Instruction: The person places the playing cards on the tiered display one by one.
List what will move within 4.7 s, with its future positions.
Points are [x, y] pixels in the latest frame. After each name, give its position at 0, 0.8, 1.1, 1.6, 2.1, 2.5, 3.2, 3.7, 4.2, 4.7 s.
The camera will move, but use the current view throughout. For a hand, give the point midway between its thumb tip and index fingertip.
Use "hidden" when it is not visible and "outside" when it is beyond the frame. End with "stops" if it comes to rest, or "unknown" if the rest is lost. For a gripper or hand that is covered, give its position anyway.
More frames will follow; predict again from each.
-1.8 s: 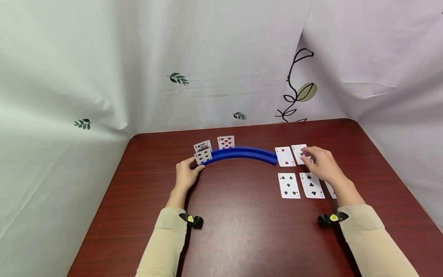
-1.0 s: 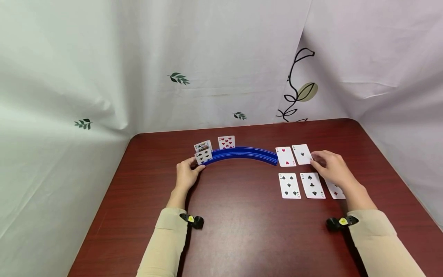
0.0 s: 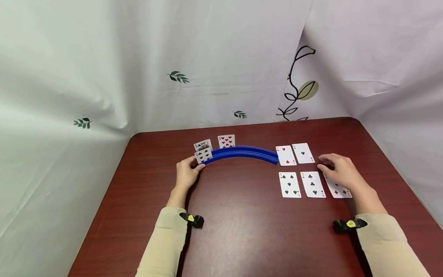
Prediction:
five of diamonds playing card: [338, 185] [338, 185] [338, 185] [338, 185] [338, 185] [337, 185] [339, 185] [340, 185] [339, 181] [339, 173]
right hand: [320, 163] [327, 170] [331, 176] [334, 182] [337, 185] [334, 182] [336, 183] [339, 183] [337, 178] [339, 167]

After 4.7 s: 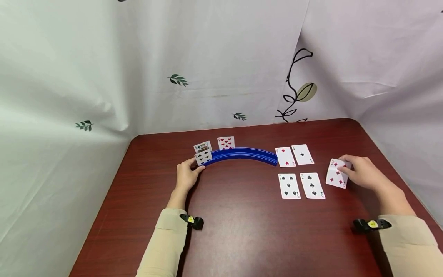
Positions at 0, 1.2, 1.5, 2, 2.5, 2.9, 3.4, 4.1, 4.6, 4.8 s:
five of diamonds playing card: [338, 173] [330, 160] [326, 158] [320, 155] [313, 153] [307, 151] [298, 150] [291, 149] [285, 149] [283, 149]
right hand: [338, 167] [336, 153] [333, 151] [325, 148] [317, 145] [310, 145] [301, 144] [294, 142] [288, 142] [286, 142]

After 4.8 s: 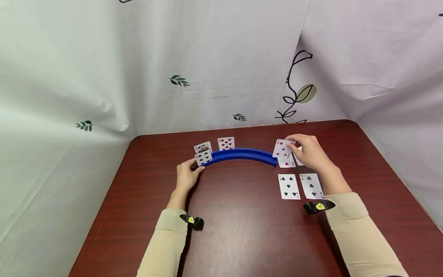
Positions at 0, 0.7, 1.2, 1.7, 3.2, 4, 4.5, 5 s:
five of diamonds playing card: [283, 149] [274, 149] [270, 149] [265, 150] [254, 150] [248, 151] [245, 151] [242, 150]
right hand: [286, 143] [275, 143] [270, 144] [267, 144] [255, 146] [249, 147] [247, 145] [243, 145]

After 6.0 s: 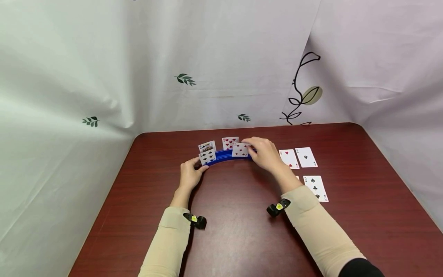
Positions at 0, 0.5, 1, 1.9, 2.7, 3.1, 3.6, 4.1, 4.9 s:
right hand: [242, 144] [238, 145] [235, 145] [232, 147] [238, 146] [243, 147] [251, 145] [259, 145] [268, 146]

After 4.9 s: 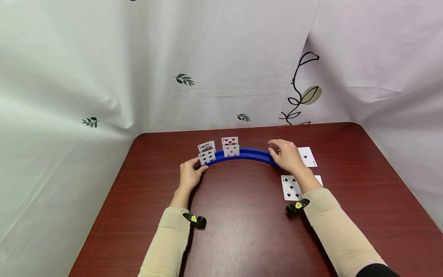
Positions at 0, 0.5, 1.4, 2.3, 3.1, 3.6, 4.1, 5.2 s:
ace of clubs playing card: [305, 157] [305, 157] [305, 157] [305, 157] [305, 157] [306, 158] [309, 158] [306, 143]
right hand: [267, 146] [274, 145] [287, 145] [295, 150] [300, 154] [302, 155] [307, 154] [313, 136]

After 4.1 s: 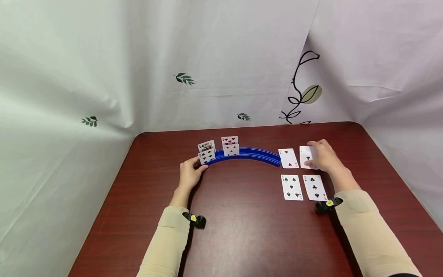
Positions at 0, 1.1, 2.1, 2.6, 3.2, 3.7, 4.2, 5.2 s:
ace of clubs playing card: [309, 157] [306, 142] [290, 137] [281, 137] [269, 137] [263, 138] [256, 139] [251, 144]
right hand: [307, 154] [313, 136] [296, 129] [285, 129] [273, 129] [265, 131] [258, 132] [251, 139]

